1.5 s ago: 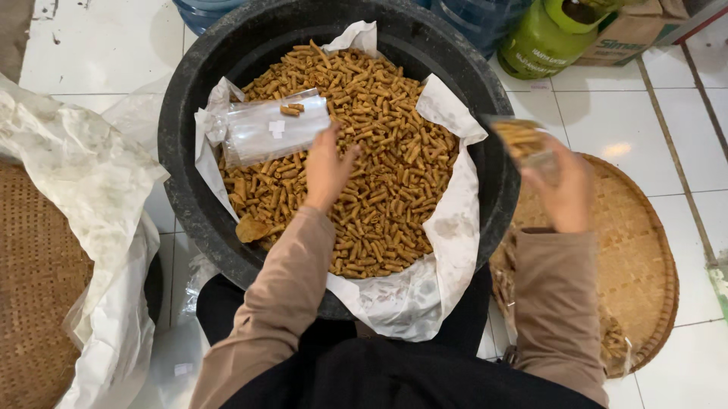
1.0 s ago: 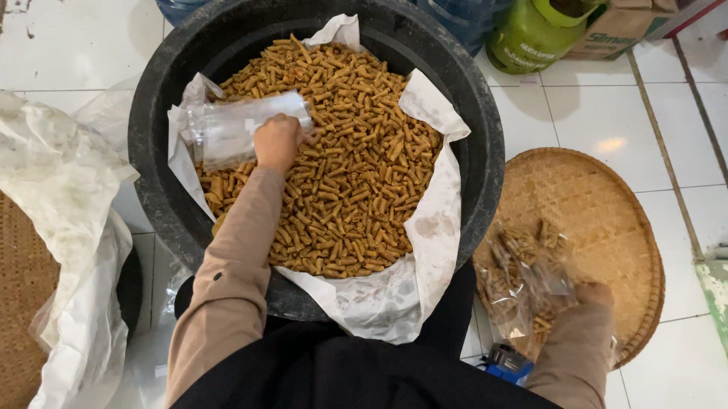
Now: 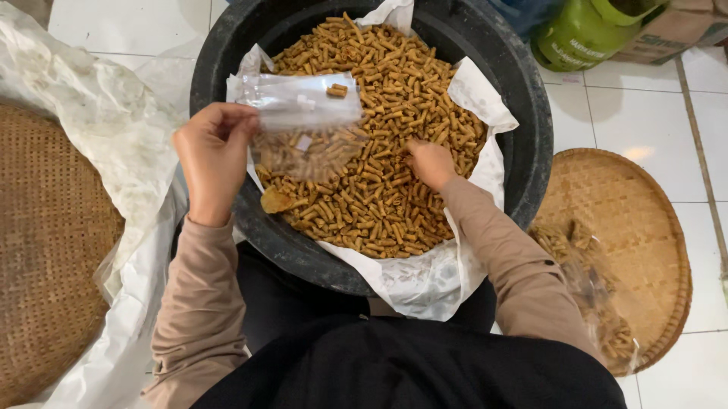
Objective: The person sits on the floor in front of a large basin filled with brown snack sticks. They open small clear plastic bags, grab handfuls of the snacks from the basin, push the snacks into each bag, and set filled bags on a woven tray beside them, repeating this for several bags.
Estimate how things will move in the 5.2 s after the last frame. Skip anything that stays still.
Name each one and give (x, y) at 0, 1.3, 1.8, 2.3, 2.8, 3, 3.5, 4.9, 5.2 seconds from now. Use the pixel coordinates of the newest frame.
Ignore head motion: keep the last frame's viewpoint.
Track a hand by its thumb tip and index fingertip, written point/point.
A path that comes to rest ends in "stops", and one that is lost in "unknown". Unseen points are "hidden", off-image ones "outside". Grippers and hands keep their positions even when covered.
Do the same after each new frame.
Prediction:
clear plastic snack bag: (307, 150) (393, 111) (414, 126) (418, 120) (434, 144) (403, 161) (363, 151) (380, 146) (370, 137)
left hand: (250, 116)/(251, 117) (381, 129)/(375, 135) (402, 126)/(405, 128) (446, 193)/(450, 178) (441, 180)/(406, 120) (385, 133)/(348, 93) (325, 121)/(309, 126) (326, 154)/(354, 138) (318, 153)/(343, 139)
right hand: (416, 161)/(414, 151) (411, 191)/(394, 168) (439, 182)/(432, 153) (449, 171)/(453, 133) (401, 147)/(405, 98) (386, 177)/(381, 134) (395, 267)/(375, 241) (412, 115)/(403, 118) (399, 180)/(398, 162)

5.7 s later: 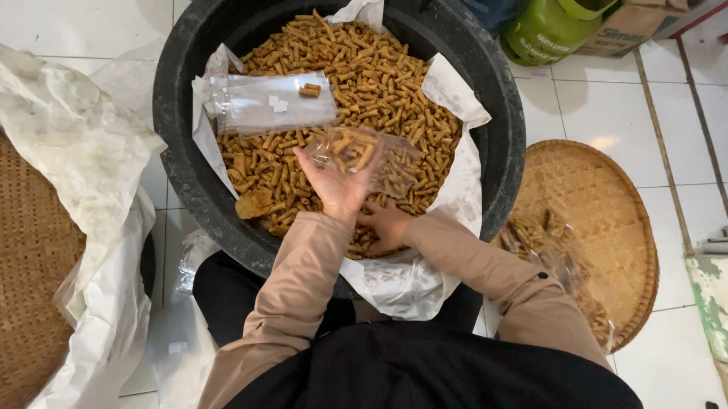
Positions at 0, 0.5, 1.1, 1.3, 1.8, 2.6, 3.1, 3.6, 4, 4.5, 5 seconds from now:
clear plastic snack bag: (362, 157) (350, 147) (350, 142) (354, 135) (373, 143) (592, 189) (544, 237) (578, 258) hidden hidden hidden
clear plastic snack bag: hidden hidden hidden hidden hidden hidden (274, 104) (311, 119) (344, 129) (350, 97) (379, 102)
left hand: (293, 150)/(343, 125) (286, 150)/(321, 124) (290, 156)/(320, 133) (290, 157)/(319, 129) (318, 138)/(337, 121) (365, 131)/(354, 100) (321, 117)/(320, 113) (341, 121)/(311, 124) (396, 205)/(361, 161) (414, 259)/(404, 204) (364, 142)/(381, 86)
right hand: (369, 259)/(345, 221) (379, 247)/(359, 229) (389, 121)/(377, 104) (412, 109)/(399, 90) (415, 176)/(407, 167) (566, 192)/(594, 173) (529, 219)/(539, 201) (448, 182)/(451, 154) (407, 170)/(399, 151) (398, 180)/(376, 154) (370, 133)/(368, 79)

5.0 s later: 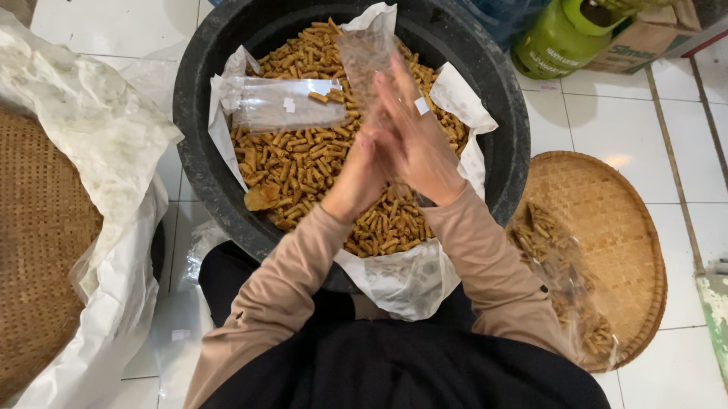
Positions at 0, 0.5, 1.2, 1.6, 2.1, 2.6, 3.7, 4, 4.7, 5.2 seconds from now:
clear plastic snack bag: (384, 102) (298, 98) (351, 121) (364, 124) (365, 124) (351, 120) (364, 123) (363, 122) (353, 141) (354, 144)
handful of brown snack sticks: hidden hidden hidden (440, 133) (394, 98) hidden hidden hidden hidden hidden
handful of brown snack sticks: hidden hidden hidden hidden hidden hidden (441, 90) (389, 100) hidden hidden
left hand: (367, 138)/(387, 88) (237, 98)/(257, 86) (296, 122)/(319, 122) (307, 127)/(331, 121) (307, 134)/(337, 116) (297, 130)/(326, 110) (305, 137)/(333, 120) (307, 138)/(333, 119) (313, 125)/(329, 112) (326, 143)/(347, 126)
right hand: (374, 132)/(375, 81) (371, 127)/(377, 104) (371, 228)/(353, 209) (429, 141)/(435, 119) (427, 74)/(411, 76) (353, 194)/(369, 165) (439, 98)/(443, 78) (439, 69)/(410, 78) (410, 217)/(405, 208) (377, 154)/(376, 134)

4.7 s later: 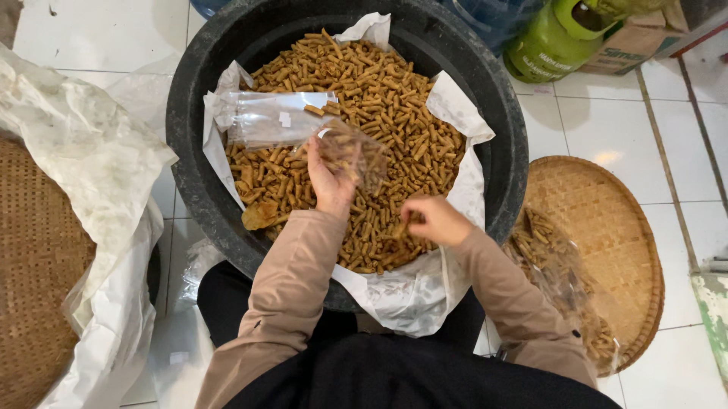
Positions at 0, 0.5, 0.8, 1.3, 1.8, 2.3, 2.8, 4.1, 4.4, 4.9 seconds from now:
clear plastic snack bag: (350, 153) (353, 159) (374, 160) (439, 167) (568, 267) (578, 263) (578, 263) (578, 263) hidden hidden
clear plastic snack bag: hidden hidden hidden hidden (273, 117) (302, 124) (376, 146) (348, 156) (321, 135) (367, 155)
left hand: (309, 139)/(325, 125) (323, 156)/(344, 138) (328, 162)/(355, 142) (371, 147)/(381, 148) (320, 133)/(319, 130) (318, 135)/(316, 125) (388, 172)/(354, 156) (329, 121)/(301, 86) (248, 112)/(255, 103) (315, 132)/(333, 132)
right hand: (411, 228)/(405, 220) (377, 170)/(376, 150) (421, 157)/(421, 142) (453, 208)/(463, 162) (576, 273)/(594, 257) (605, 260)/(623, 247) (421, 184)/(408, 165) (370, 210)/(357, 169) (376, 277)/(349, 264) (387, 269)/(377, 254)

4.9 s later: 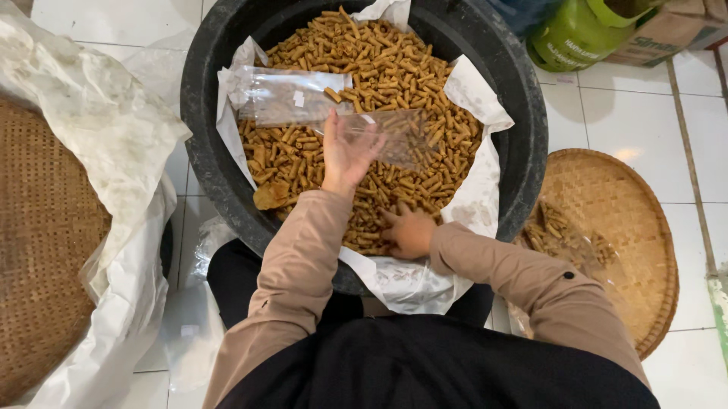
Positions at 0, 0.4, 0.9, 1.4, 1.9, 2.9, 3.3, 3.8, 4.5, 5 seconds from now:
clear plastic snack bag: (381, 139) (383, 124) (382, 122) (381, 122) (374, 109) (379, 113) (386, 121) (387, 118) (420, 144) (500, 142)
handful of brown snack sticks: hidden hidden (475, 101) (418, 89) (360, 126) hidden hidden hidden hidden hidden
handful of brown snack sticks: hidden hidden hidden hidden hidden (412, 188) (473, 74) (434, 91) hidden hidden
left hand: (330, 113)/(347, 114) (329, 118)/(353, 120) (326, 125)/(350, 119) (324, 132)/(351, 117) (316, 126)/(346, 115) (323, 126)/(351, 117) (329, 128)/(355, 119) (328, 130)/(353, 119) (355, 120)/(386, 108) (481, 151)/(494, 153)
right hand: (395, 255)/(385, 240) (421, 248)/(407, 230) (476, 97)/(483, 90) (464, 96)/(407, 93) (398, 138)/(405, 119) (400, 193)/(394, 176) (461, 69)/(481, 50) (517, 68)/(460, 61) (449, 187)/(443, 166) (499, 198)/(507, 160)

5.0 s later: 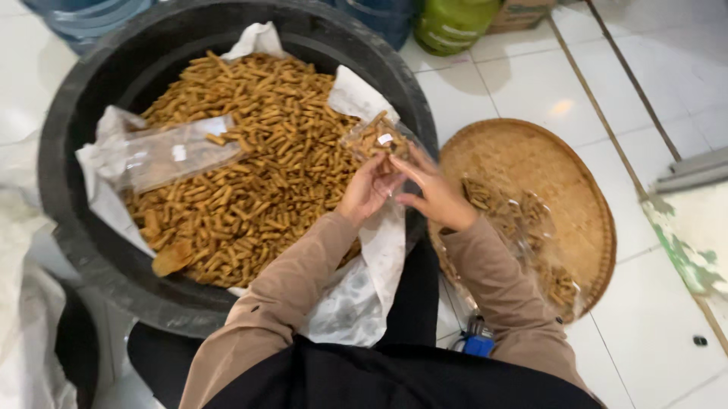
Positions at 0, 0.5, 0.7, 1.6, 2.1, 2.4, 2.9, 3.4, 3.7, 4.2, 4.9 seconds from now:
clear plastic snack bag: (379, 142) (532, 205) (506, 208) stops
clear plastic snack bag: hidden (172, 155) (178, 153) (234, 172) (245, 149) (250, 168) (189, 135) (243, 173) (177, 163) (139, 131) (285, 163)
left hand: (381, 152)/(394, 150) (263, 162)/(247, 136) (235, 160)/(227, 158) (245, 150)/(219, 160) (294, 197)/(237, 159) (303, 208)/(251, 161) (215, 211)/(171, 162) (241, 169)/(221, 115) (129, 147)/(117, 144) outside/(51, 107) (239, 160)/(264, 159)
right hand: (404, 194)/(398, 156) (532, 197)/(544, 178) (510, 202)/(519, 195) (280, 159)/(271, 141) (295, 157)/(273, 144) (298, 183)/(274, 163) (269, 214)/(229, 180) (249, 191)/(221, 144) (316, 224)/(301, 215) (233, 240)/(222, 219) (350, 268)/(327, 244)

